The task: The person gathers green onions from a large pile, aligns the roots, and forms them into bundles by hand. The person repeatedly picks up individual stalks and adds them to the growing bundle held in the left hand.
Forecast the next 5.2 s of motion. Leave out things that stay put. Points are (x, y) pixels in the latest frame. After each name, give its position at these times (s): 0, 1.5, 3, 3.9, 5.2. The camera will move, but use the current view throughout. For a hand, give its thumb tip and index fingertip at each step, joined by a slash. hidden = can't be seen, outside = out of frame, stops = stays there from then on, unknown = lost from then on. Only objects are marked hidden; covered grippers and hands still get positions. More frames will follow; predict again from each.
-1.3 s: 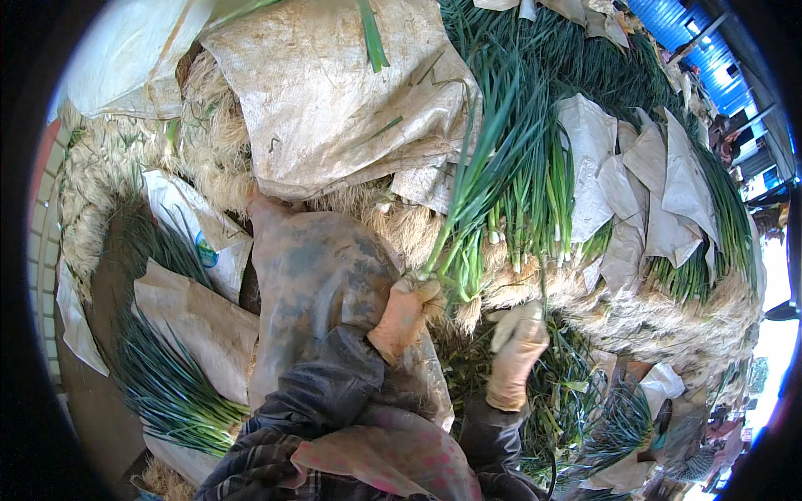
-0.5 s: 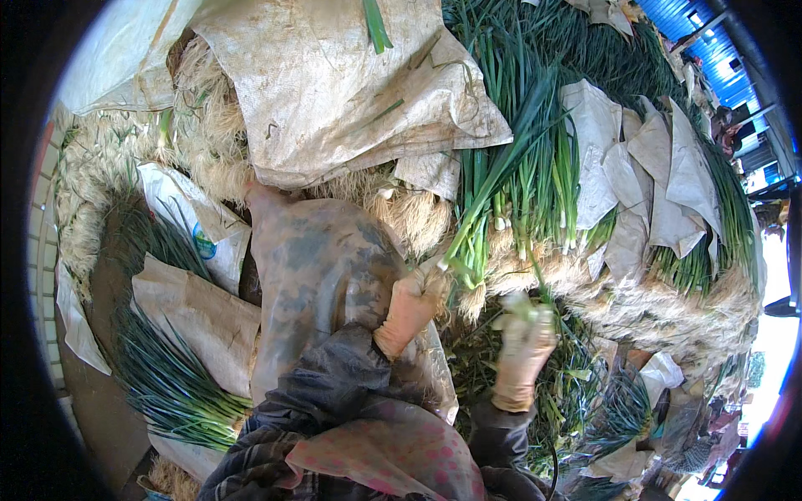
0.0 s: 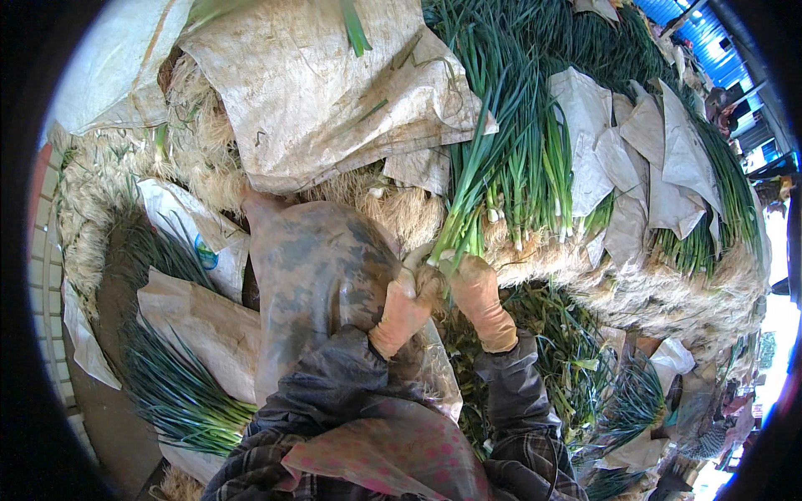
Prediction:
bunch of green onions: (467, 198) (465, 222) (529, 219) (457, 227) (415, 197)
left hand: (435, 279)/(427, 246) (434, 315)/(449, 316) (420, 366)/(422, 339) (464, 305)/(454, 333) (448, 287)/(449, 277)
right hand: (441, 259)/(439, 253) (486, 245)/(498, 233) (522, 285)/(500, 277) (480, 361)/(477, 363) (438, 249)/(443, 249)

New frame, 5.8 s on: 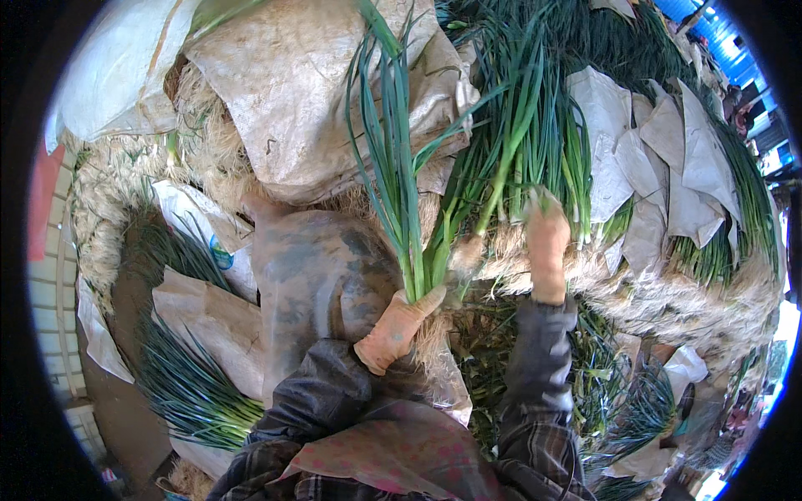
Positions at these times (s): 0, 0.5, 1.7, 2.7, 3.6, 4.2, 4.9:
bunch of green onions: (403, 207) (407, 198) (420, 213) (438, 222) (439, 221) (444, 228) (445, 216)
left hand: (441, 290)/(452, 281) (436, 279)/(443, 280) (452, 305)/(455, 290) (458, 302)/(456, 281) (456, 299)/(447, 278) (453, 308)/(449, 288) (454, 307)/(449, 280)
right hand: (527, 195)/(537, 192) (498, 265)/(483, 268) (452, 266)/(466, 263) (493, 292)/(482, 281) (508, 348)/(502, 350) (454, 310)/(456, 307) (464, 237)/(484, 237)

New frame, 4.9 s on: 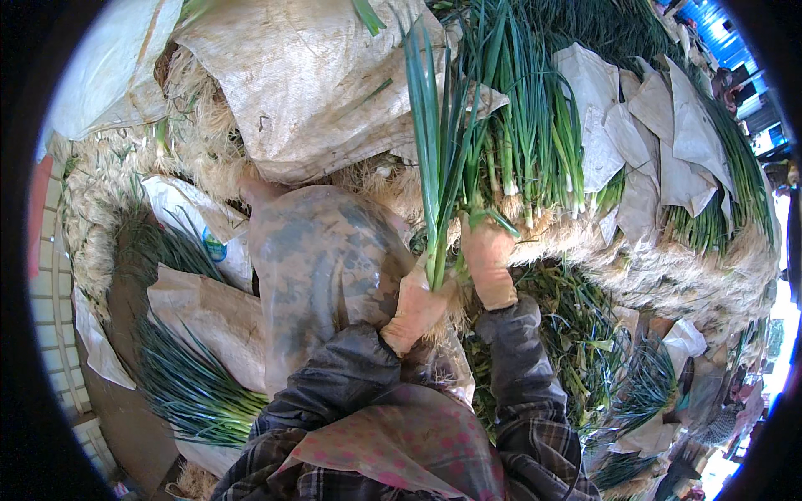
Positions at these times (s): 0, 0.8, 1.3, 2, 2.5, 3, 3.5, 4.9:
bunch of green onions: (439, 188) (439, 198) (446, 199) (419, 205) (403, 175) (424, 185) (442, 196) (481, 202)
left hand: (453, 279)/(447, 252) (459, 278)/(462, 264) (458, 290)/(465, 284) (446, 327)/(471, 289) (449, 267)/(454, 254) (451, 276)/(452, 262) (464, 289)/(474, 269) (500, 329)/(508, 307)
right hand: (459, 210)/(479, 209) (527, 375)/(533, 362) (487, 201)/(472, 199) (512, 278)/(508, 270) (483, 259)/(491, 258) (466, 215)/(453, 234) (508, 309)/(503, 296) (540, 310)/(544, 293)

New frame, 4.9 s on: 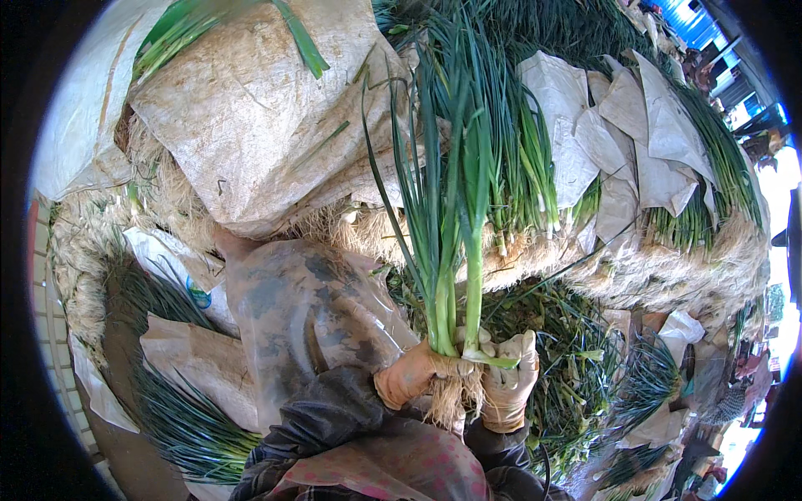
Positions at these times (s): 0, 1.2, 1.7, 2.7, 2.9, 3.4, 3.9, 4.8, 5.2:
bunch of green onions: (445, 244) (398, 227) (399, 230) (384, 223) (410, 230) (397, 232) (404, 242) (361, 235) (388, 221)
left hand: (474, 370)/(483, 345) (449, 319)/(446, 302) (441, 320)/(437, 304) (420, 327)/(423, 314) (442, 333)/(446, 317) (427, 334)/(428, 316) (421, 352)/(430, 335) (400, 353)/(403, 323) (421, 329)/(432, 298)
right hand: (516, 343)/(519, 327) (450, 243)/(477, 244) (474, 241)/(480, 238) (454, 257)/(449, 259) (453, 280)/(447, 281) (524, 296)/(518, 293) (461, 308)/(440, 291) (507, 225)/(520, 215) (459, 319)/(452, 317)

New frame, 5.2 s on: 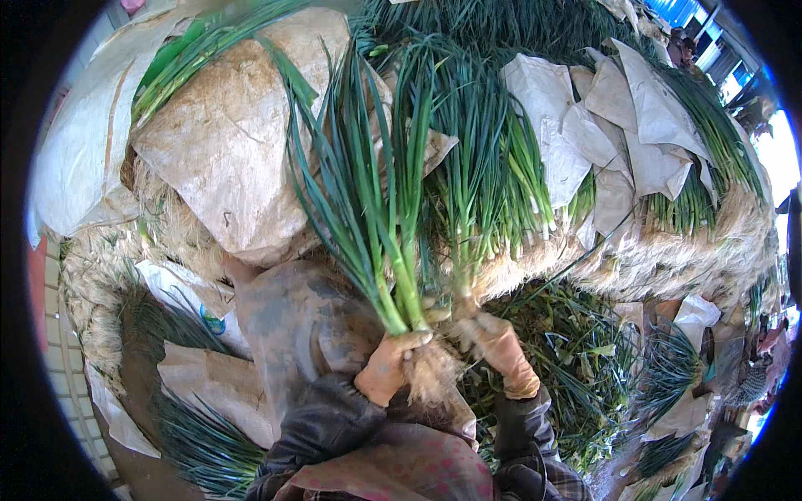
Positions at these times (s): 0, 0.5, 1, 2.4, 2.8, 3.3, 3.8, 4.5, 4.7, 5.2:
bunch of green onions: (382, 238) (387, 239) (389, 247) (387, 256) (392, 258) (386, 256) (384, 255) (382, 240) (396, 246) (389, 241)
left hand: (421, 338)/(431, 308) (428, 337)/(435, 304) (429, 345)/(437, 316) (433, 341)/(431, 316) (431, 355)/(433, 317) (422, 348)/(436, 319) (415, 367)/(424, 337) (429, 340)/(432, 318) (445, 337)/(452, 321) (410, 335)/(423, 318)
right hand: (462, 326)/(456, 325) (459, 286)/(436, 290) (466, 259)/(462, 268) (466, 327)/(466, 311) (445, 346)/(441, 343) (499, 329)/(482, 343) (536, 371)/(541, 370) (480, 222)/(485, 230) (473, 265)/(464, 276) (500, 324)/(497, 313)

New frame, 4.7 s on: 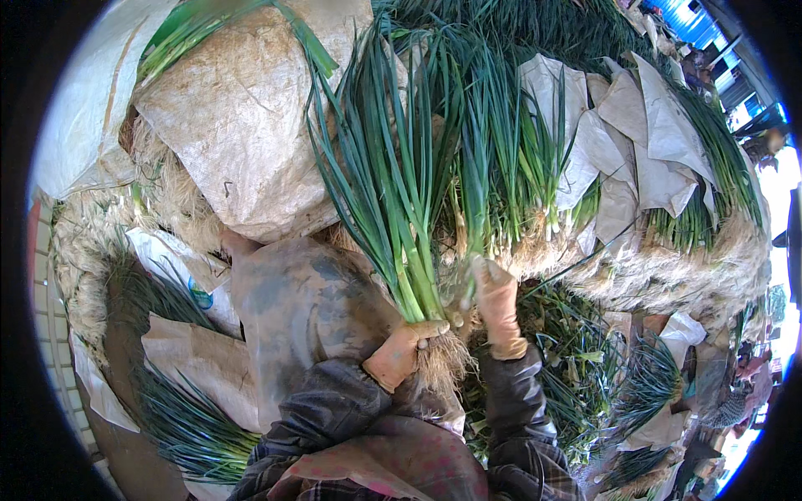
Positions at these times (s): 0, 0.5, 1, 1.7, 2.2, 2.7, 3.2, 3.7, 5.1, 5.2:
bunch of green onions: (401, 232) (395, 226) (393, 229) (394, 226) (394, 225) (397, 231) (396, 230) (381, 226) (395, 231) (395, 234)
left hand: (444, 330)/(451, 314) (408, 324)/(422, 309) (409, 327)/(421, 303) (397, 326)/(416, 303) (404, 326)/(420, 305) (408, 326)/(423, 307) (415, 335)/(429, 317) (383, 340)/(420, 292) (403, 328)/(423, 299) (402, 328)/(422, 299)
right hand: (476, 259)/(465, 269) (500, 321)/(499, 310) (437, 243)/(429, 238) (466, 332)/(459, 329) (447, 270)/(434, 267) (464, 332)/(465, 311) (435, 292)/(431, 276) (470, 325)/(478, 316) (477, 315)/(475, 310) (499, 319)/(499, 311)

